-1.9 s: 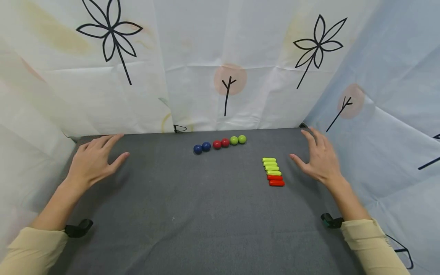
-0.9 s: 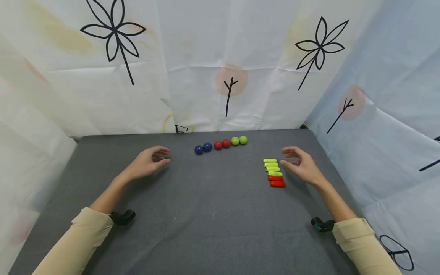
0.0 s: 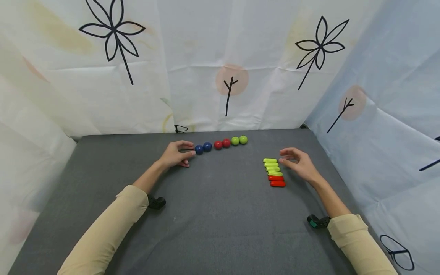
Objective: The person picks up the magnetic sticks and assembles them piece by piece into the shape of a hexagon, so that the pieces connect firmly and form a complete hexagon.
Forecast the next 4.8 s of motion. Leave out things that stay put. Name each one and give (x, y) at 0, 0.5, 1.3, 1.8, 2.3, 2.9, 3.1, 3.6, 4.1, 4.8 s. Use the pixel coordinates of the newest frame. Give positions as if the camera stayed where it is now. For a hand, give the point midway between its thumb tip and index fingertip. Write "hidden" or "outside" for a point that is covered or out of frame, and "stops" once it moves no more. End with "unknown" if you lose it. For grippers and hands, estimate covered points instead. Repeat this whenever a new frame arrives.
blue magnetic ball: (199, 150) (199, 150) (197, 167) (195, 186) (194, 192) (195, 193) (194, 192) (195, 193) (192, 192) hidden
yellow magnetic stick: (270, 160) (270, 160) (270, 160) (270, 159) (262, 156) (240, 168) (232, 175) (210, 187) (204, 190) (205, 188)
left hand: (193, 149) (198, 149) (196, 167) (194, 186) (194, 193) (194, 194) (194, 193) (194, 193) (197, 192) (205, 187)
right hand: (280, 157) (279, 157) (274, 158) (273, 157) (266, 156) (245, 167) (237, 173) (214, 185) (208, 187) (207, 183)

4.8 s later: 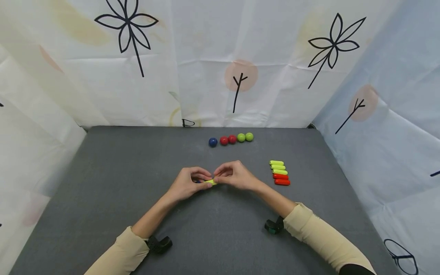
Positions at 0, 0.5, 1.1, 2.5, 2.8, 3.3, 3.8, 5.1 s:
blue magnetic ball: (213, 142) (213, 142) (213, 144) (219, 163) (220, 175) (220, 179) (217, 177) (216, 178)
right hand: (213, 178) (215, 147) (210, 142) (218, 164) (219, 177) (219, 180) (218, 178) (243, 148)

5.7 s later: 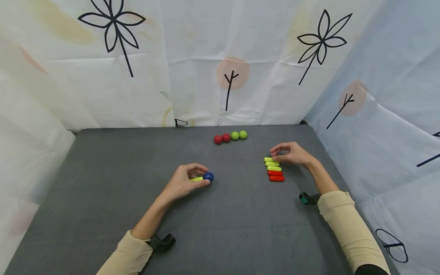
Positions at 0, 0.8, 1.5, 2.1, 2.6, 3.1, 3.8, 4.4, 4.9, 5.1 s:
blue magnetic ball: (208, 177) (207, 177) (207, 173) (202, 175) (200, 175) (198, 176) stops
red magnetic ball: (218, 140) (218, 140) (218, 140) (218, 140) (218, 140) (218, 140) (217, 144) (222, 149) (224, 170) (223, 170)
yellow magnetic stick: (271, 160) (242, 163) (219, 170) (214, 173) (211, 173) stops
right hand: (271, 157) (246, 163) (222, 171) (219, 172) (217, 169) (218, 142) (215, 144) (221, 151) (223, 171) (223, 172)

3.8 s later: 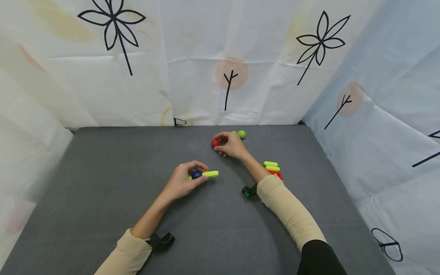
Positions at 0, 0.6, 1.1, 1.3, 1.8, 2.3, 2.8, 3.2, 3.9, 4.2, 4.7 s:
red magnetic ball: (216, 144) (221, 149) (222, 169) (221, 169) (220, 171) (219, 171) stops
yellow magnetic stick: (190, 178) (190, 178) hidden hidden hidden (173, 182) stops
yellow magnetic stick: (271, 163) (271, 163) (271, 163) (271, 163) (271, 163) (271, 163) (271, 163) (271, 163) (270, 159) (259, 159) (229, 173)
left hand: (207, 175) (206, 174) (206, 173) (205, 172) (212, 172) (216, 172) stops
right hand: (213, 143) (220, 150) (222, 170) (221, 171) (220, 172) (221, 172) (241, 162) (267, 158) (271, 158) (260, 159) (231, 173)

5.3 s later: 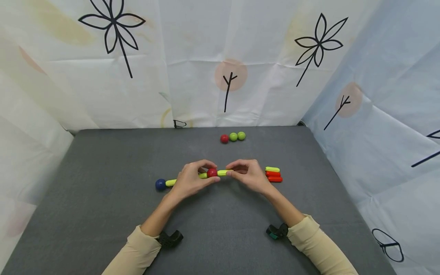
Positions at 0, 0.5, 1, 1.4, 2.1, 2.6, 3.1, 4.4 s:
blue magnetic ball: (160, 185) (155, 186) (155, 186) (155, 186) (154, 186) (153, 187) (152, 188) (148, 189)
red magnetic ball: (225, 139) (225, 139) (225, 139) (224, 141) (225, 147) (234, 167) (231, 174) (226, 175)
yellow magnetic stick: (172, 183) (168, 184) (169, 185) (169, 185) (167, 185) (167, 184) (166, 185) (161, 187)
yellow magnetic stick: (203, 176) hidden hidden hidden hidden hidden hidden (181, 183)
yellow magnetic stick: (224, 173) (219, 172) (220, 173) (220, 174) (218, 173) (217, 172) (217, 174) (213, 176)
right hand: (225, 172) (225, 161) (225, 138) (221, 140) (222, 149) (231, 169) (228, 176) (266, 163)

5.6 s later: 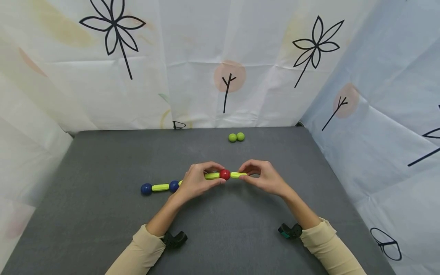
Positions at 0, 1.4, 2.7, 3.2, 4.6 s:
blue magnetic ball: (146, 189) (144, 179) (143, 179) (143, 179) hidden
green magnetic ball: (232, 137) (232, 137) (232, 143) (244, 160) (242, 168)
yellow magnetic stick: (238, 175) (231, 176) (230, 175) (230, 175) (230, 169)
left hand: (223, 176) (225, 178) (225, 179) (225, 178) (182, 179)
right hand: (239, 176) (235, 152) (230, 144) (243, 161) (236, 170)

